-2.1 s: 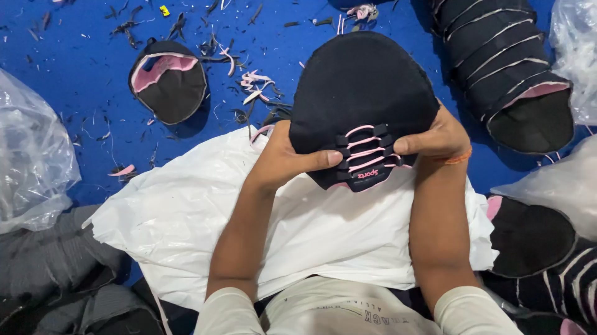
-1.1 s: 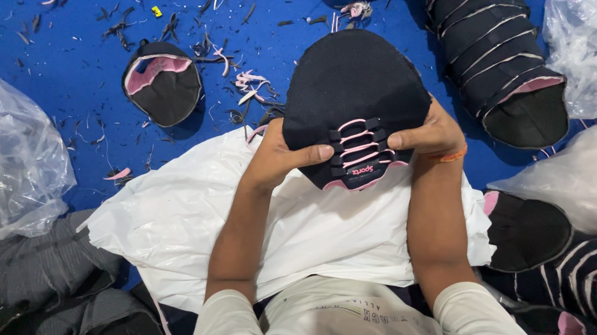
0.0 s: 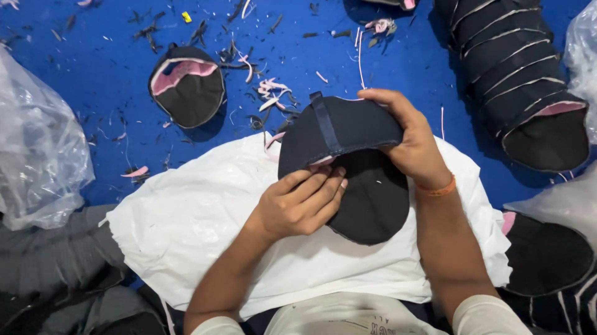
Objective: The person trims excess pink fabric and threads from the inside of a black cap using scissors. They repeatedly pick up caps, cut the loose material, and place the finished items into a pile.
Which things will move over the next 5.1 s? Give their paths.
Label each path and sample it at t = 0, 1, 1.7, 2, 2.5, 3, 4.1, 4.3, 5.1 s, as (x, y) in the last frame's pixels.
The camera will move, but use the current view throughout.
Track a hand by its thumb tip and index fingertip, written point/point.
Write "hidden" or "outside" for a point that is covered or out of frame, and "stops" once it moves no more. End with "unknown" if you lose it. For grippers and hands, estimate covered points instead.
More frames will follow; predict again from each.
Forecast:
navy shoe upper with pink laces: (350, 158) (333, 130) (332, 137) (332, 159) (336, 160) (326, 142) (189, 52) (181, 54) (198, 83)
left hand: (337, 185)/(337, 184) (299, 157)/(299, 142) (305, 180)/(305, 163) (310, 191)/(303, 199) (315, 199)/(309, 205) (294, 146)/(275, 104) (230, 76)/(193, 47) (225, 80)/(197, 50) unknown
right hand: (360, 138)/(362, 96) (365, 150)/(358, 113) (408, 104)/(356, 93) (359, 162)/(344, 97) (350, 146)/(353, 98) (344, 133)/(351, 97) (314, 154)/(308, 121) (314, 147)/(309, 118) (390, 121)/(405, 92)

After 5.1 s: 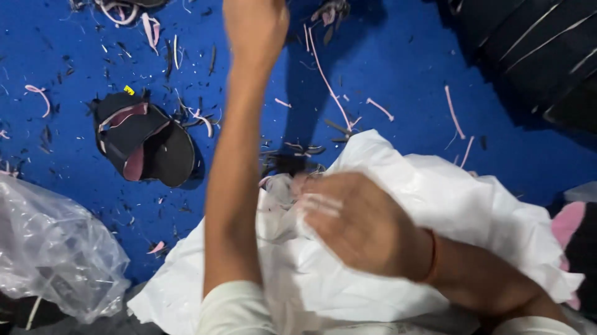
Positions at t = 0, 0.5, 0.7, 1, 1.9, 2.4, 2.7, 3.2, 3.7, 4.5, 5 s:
navy shoe upper with pink laces: hidden (283, 255) (274, 278) (279, 269) (278, 272) (276, 271) (276, 270) (274, 273) (269, 267) (294, 294) (296, 285)
right hand: (316, 226)/(313, 205) (329, 251)/(322, 187) (326, 255)/(327, 202) (350, 282)/(317, 195) (351, 278)/(318, 192) (343, 274)/(313, 193) (346, 269)/(316, 191) (353, 278)/(317, 194) (361, 255)/(329, 188) (373, 250)/(341, 230) (372, 246)/(338, 219)

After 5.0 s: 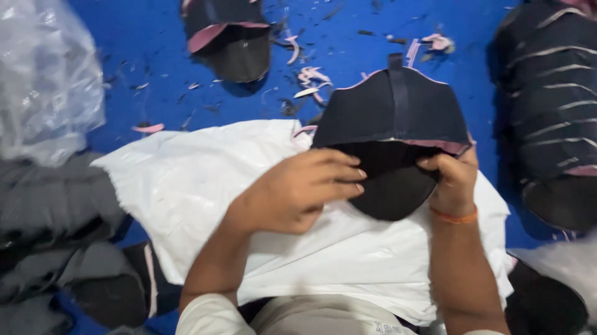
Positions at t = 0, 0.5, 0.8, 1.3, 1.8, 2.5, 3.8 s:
navy shoe upper with pink laces: (229, 37) (229, 37) (229, 37) (229, 37) (375, 101) (378, 108) outside
navy shoe upper with pink laces: (392, 140) (254, 70) (224, 35) (205, 17) (333, 130) (341, 134) (214, 40)
navy shoe upper with pink lining: hidden hidden outside outside (378, 80) (377, 85) outside
left hand: (329, 193)/(354, 185) (218, 48)/(227, 27) (186, 17)/outside outside (289, 81)/(309, 76) (332, 110)/(324, 82) (203, 13)/outside
right hand: (426, 166)/(414, 131) (351, 142)/(356, 115) (337, 149)/(342, 125) (354, 163)/(349, 142) (389, 110)/(408, 69) (362, 113)/(378, 67) (346, 157)/(349, 134)

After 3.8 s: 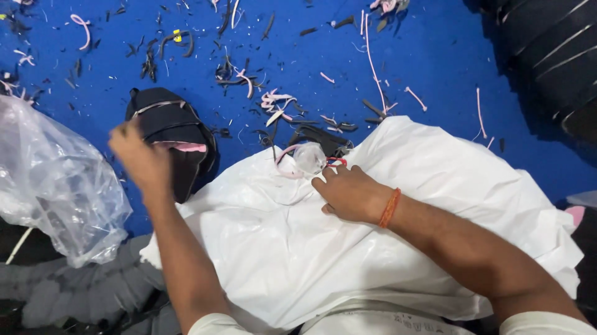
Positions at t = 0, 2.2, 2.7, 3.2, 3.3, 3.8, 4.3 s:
navy shoe upper with pink laces: hidden hidden (354, 31) (370, 222) (370, 248) (395, 221) (395, 220)

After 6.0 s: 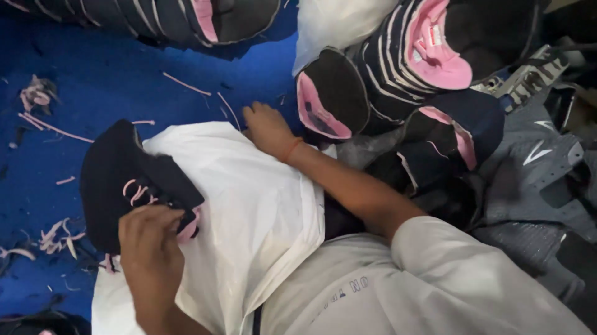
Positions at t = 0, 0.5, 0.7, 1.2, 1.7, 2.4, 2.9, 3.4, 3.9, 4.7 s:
navy shoe upper with pink laces: (138, 186) (125, 195) (107, 202) (89, 216) outside outside outside (77, 334) (118, 299) (119, 290)
red-handled thread snips: hidden hidden hidden (89, 278) (89, 278) (58, 260) (33, 245) (65, 281) (101, 239) (199, 250)
left hand: (171, 227)/(174, 214) (190, 229)/(182, 219) (181, 234)/(173, 228) (173, 246)/(155, 242) outside outside outside (134, 303)/(120, 309) (150, 289)/(139, 288) (162, 284)/(149, 279)
right hand: (247, 132)/(247, 118) (232, 144)/(217, 134) (169, 127)/(145, 96) (186, 158)/(172, 151) (87, 154)/(87, 145) (112, 242)/(110, 235) (56, 265)/(45, 254) (67, 302)/(72, 294) (112, 265)/(99, 249) (196, 274)/(183, 255)

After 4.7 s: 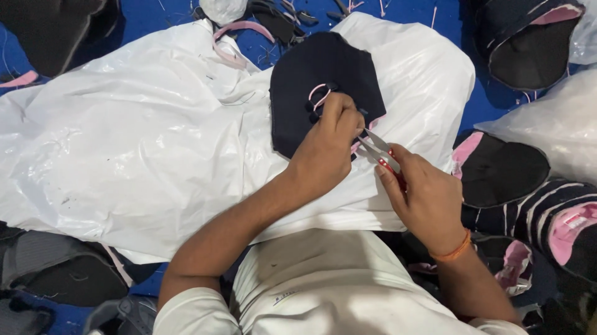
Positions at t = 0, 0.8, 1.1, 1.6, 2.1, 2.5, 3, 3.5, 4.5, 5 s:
navy shoe upper with pink laces: (326, 95) (325, 97) (405, 117) (439, 118) (452, 142) (431, 139) (412, 140) (398, 136) (402, 143) (403, 143)
red-handled thread snips: (381, 154) (387, 161) (415, 183) (441, 177) (455, 181) (457, 176) (438, 182) (421, 187) (454, 190) (453, 190)
left hand: (345, 135)/(356, 124) (367, 139)/(366, 135) (386, 144)/(398, 137) (454, 155)/(477, 152) (451, 179)/(479, 181) (472, 161)/(497, 154) (467, 162)/(473, 158) (454, 162)/(457, 153) (442, 172)/(451, 159) (443, 170)/(451, 159)
right hand: (379, 168)/(390, 147) (399, 176)/(409, 156) (428, 202)/(448, 177) (443, 174)/(457, 168) (471, 177)/(460, 176) (460, 177)/(453, 180) (440, 181)/(436, 178) (423, 186)/(426, 181) (467, 204)/(485, 198) (468, 204)/(484, 199)

